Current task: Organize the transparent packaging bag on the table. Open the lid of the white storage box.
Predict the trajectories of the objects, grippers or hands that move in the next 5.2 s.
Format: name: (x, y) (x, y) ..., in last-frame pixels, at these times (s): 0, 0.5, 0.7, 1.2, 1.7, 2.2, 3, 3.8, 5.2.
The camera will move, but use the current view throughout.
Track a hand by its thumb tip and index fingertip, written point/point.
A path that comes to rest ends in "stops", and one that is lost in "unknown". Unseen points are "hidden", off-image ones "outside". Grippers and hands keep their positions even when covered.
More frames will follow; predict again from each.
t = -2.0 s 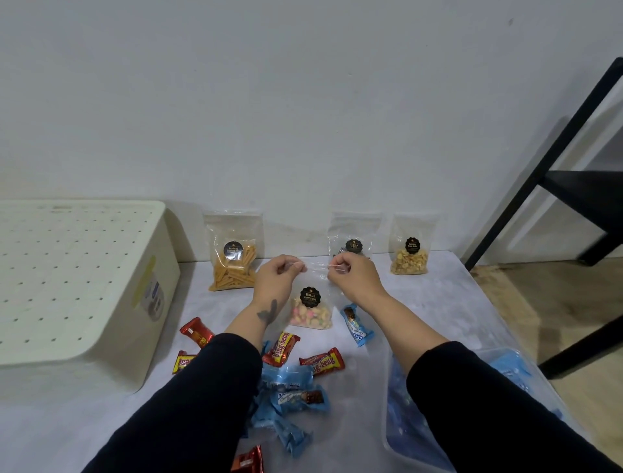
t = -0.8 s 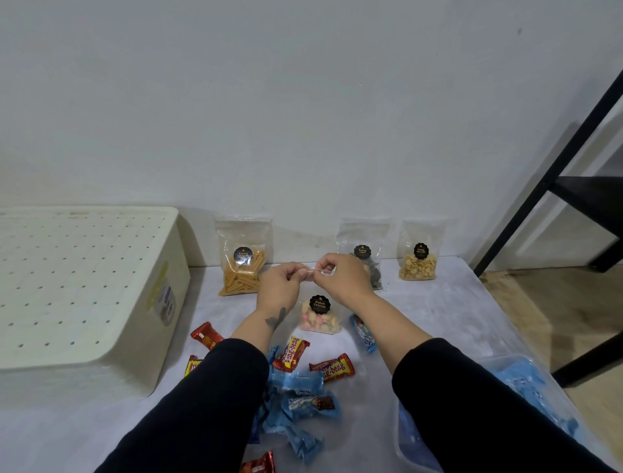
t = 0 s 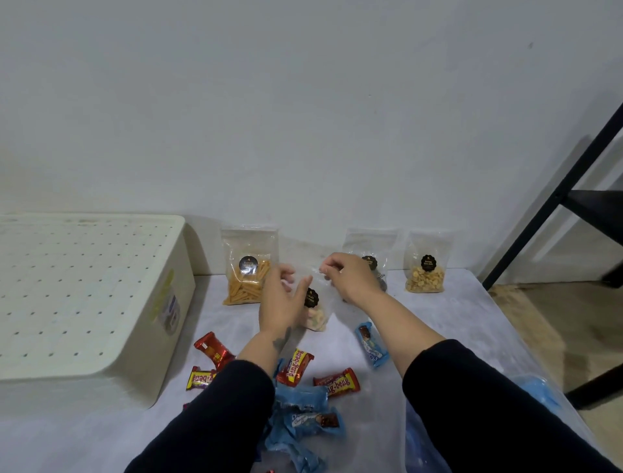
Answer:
clear bag of pastel marshmallows: (312, 302) (313, 276) (311, 270) stops
white perforated lid: (73, 288) (73, 288) (73, 288) (73, 288) (73, 288) (78, 284) outside outside (199, 416)
left hand: (309, 277)/(297, 271) (297, 280)/(292, 266) (297, 278)/(283, 264) (225, 341)/(223, 316) outside outside outside outside (169, 412)/(186, 358)
right hand: (322, 267)/(320, 274) (317, 240)/(314, 243) (320, 240)/(319, 231) (272, 353)/(278, 332) (107, 327)/(142, 300) (93, 280)/(156, 263) outside/(63, 231) outside (228, 421)/(256, 378)

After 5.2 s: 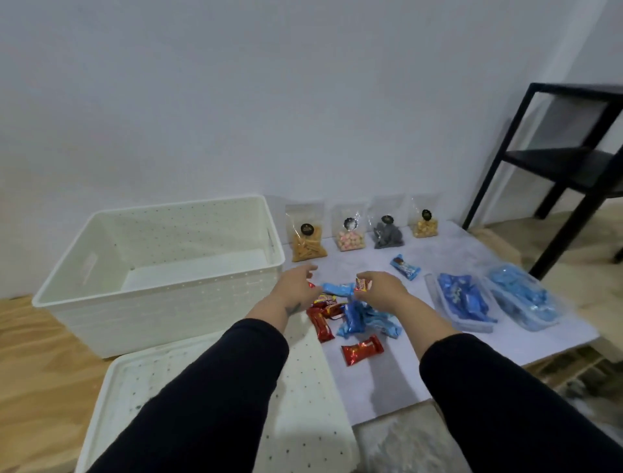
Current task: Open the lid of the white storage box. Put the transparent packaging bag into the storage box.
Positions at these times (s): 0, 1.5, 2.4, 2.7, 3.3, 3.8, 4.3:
clear bag of pastel marshmallows: (349, 230) (326, 171) (180, 255) (184, 257) (178, 253) stops
clear bag of orange snack sticks: (307, 237) (288, 176) (148, 260) (151, 261) (143, 264) stops
left hand: (323, 289)/(315, 267) (290, 191)/(267, 152) (135, 270)/(123, 237) (133, 264)/(125, 239) (251, 220)/(244, 212) (385, 229)/(372, 223) (400, 229)/(381, 209)
right hand: (355, 293)/(358, 275) (333, 176)/(336, 139) (191, 252)/(181, 228) (191, 253)/(183, 230) (269, 215)/(263, 204) (437, 235)/(428, 227) (443, 228)/(438, 209)

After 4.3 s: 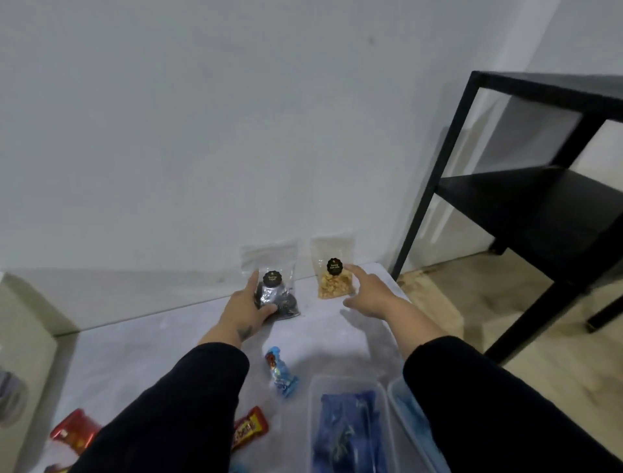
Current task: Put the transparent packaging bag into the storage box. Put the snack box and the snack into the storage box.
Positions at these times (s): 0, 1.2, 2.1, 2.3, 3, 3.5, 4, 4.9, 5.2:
clear bag of dark cookies: (275, 290) (50, 275) outside outside outside stops
clear bag of yellow puffs: (334, 275) (190, 251) outside outside outside stops
clear tub of dark blue snacks: (349, 429) (349, 429) (349, 429) (349, 429) (349, 429) (349, 429) (349, 429) outside outside
clear tub of light blue snacks: (414, 419) hidden hidden hidden hidden hidden (445, 438) (405, 418) (365, 448)
left hand: (276, 306)/(255, 269) (59, 312)/outside outside outside outside (83, 404)/(88, 369) outside/(302, 427) (329, 438)/(316, 421) (347, 454)/(307, 407)
right hand: (344, 301)/(344, 264) (189, 265)/(192, 181) outside outside outside (161, 385)/(176, 340) (437, 423)/(428, 385) (445, 430)/(436, 374) (394, 455)/(388, 397)

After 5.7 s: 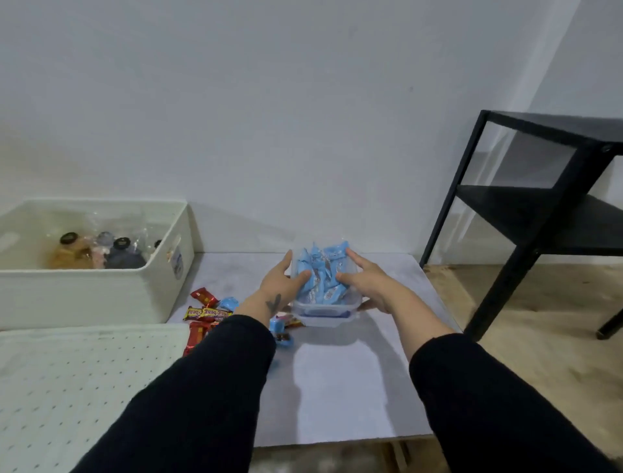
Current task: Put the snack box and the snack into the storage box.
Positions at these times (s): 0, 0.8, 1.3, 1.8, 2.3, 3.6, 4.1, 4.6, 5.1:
clear tub of dark blue snacks: (324, 313) (114, 265) hidden hidden hidden hidden hidden hidden hidden
clear tub of light blue snacks: (323, 278) (96, 228) (124, 259) (130, 258) stops
bunch of red, yellow and blue snack bars: (209, 307) (209, 307) (209, 307) (209, 307) (215, 309) (239, 253) (107, 187) (53, 251) (75, 276)
bunch of mostly light blue snack bars: (280, 330) (280, 330) (280, 330) (280, 330) (263, 331) (282, 254) (155, 182) (75, 258) (69, 266)
left hand: (310, 271)/(288, 248) (83, 224)/(77, 202) (111, 269)/(112, 237) (145, 223)/(151, 210) (217, 338)/(230, 286) (235, 259)/(234, 239) (87, 191)/(80, 170) (22, 252)/(29, 227) (55, 236)/(66, 221)
right hand: (336, 275)/(345, 247) (104, 223)/(124, 205) (127, 269)/(146, 255) (164, 218)/(164, 206) (226, 330)/(250, 293) (264, 257)/(265, 240) (114, 186)/(118, 165) outside/(37, 224) (63, 239)/(86, 229)

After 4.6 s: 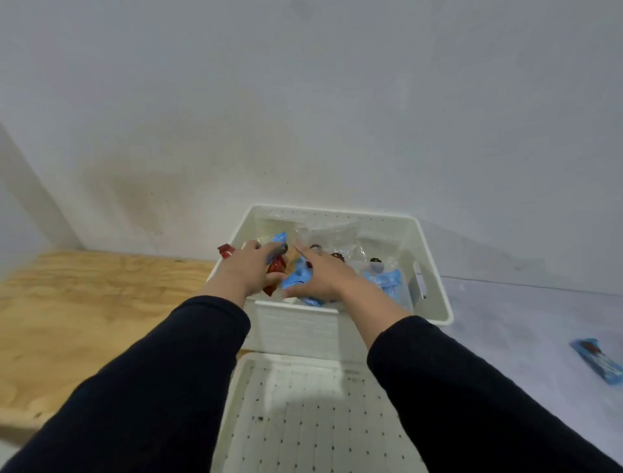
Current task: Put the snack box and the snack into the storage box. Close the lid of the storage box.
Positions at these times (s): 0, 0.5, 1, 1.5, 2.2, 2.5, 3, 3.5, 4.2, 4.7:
white perforated lid: (316, 419) (316, 419) (316, 419) (316, 419) (316, 419) (316, 419) (316, 419) (316, 419) (316, 419) outside
bunch of red, yellow and blue snack bars: (271, 261) (290, 291) (290, 291) (290, 291) (290, 291) (290, 291) (290, 291) (290, 291) hidden hidden
bunch of mostly light blue snack bars: (300, 275) (289, 281) (279, 287) (279, 287) (279, 287) (279, 287) (279, 287) hidden hidden hidden
small handful of red snack bars: (463, 406) (463, 406) (463, 406) (468, 415) (465, 365) (488, 371) (513, 293) (304, 240) hidden hidden
handful of red and dark blue snack bars: (531, 455) (531, 455) (531, 455) (521, 445) (564, 375) (556, 388) (570, 302) (347, 252) hidden hidden
light blue chocolate wafer packet: (598, 360) (598, 360) (598, 360) (598, 360) (573, 354) hidden hidden hidden hidden hidden
left hand: (286, 275)/(281, 244) (332, 264)/(325, 242) (515, 315)/(520, 300) (493, 402)/(476, 376) (481, 339)/(467, 333) (497, 346)/(488, 346) (528, 276)/(522, 271) (313, 225)/(308, 223) (294, 268)/(289, 269) (239, 459)/(224, 426)
right hand: (279, 292)/(293, 242) (341, 268)/(347, 254) (519, 340)/(520, 324) (509, 421)/(513, 411) (555, 359)/(557, 359) (546, 362)/(543, 369) (552, 282)/(549, 280) (338, 229)/(344, 231) (343, 282)/(346, 278) outside/(438, 447)

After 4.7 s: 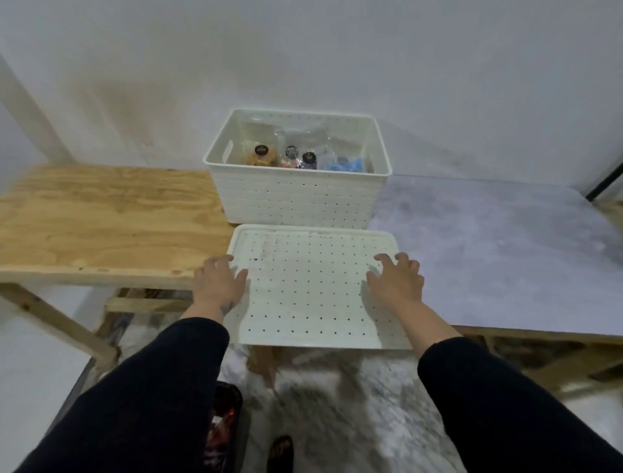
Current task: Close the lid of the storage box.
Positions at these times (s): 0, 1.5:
white perforated lid: (313, 285) (303, 149)
left hand: (243, 268)/(230, 256) (238, 127)/(220, 128)
right hand: (371, 270)/(378, 256) (354, 136)/(385, 130)

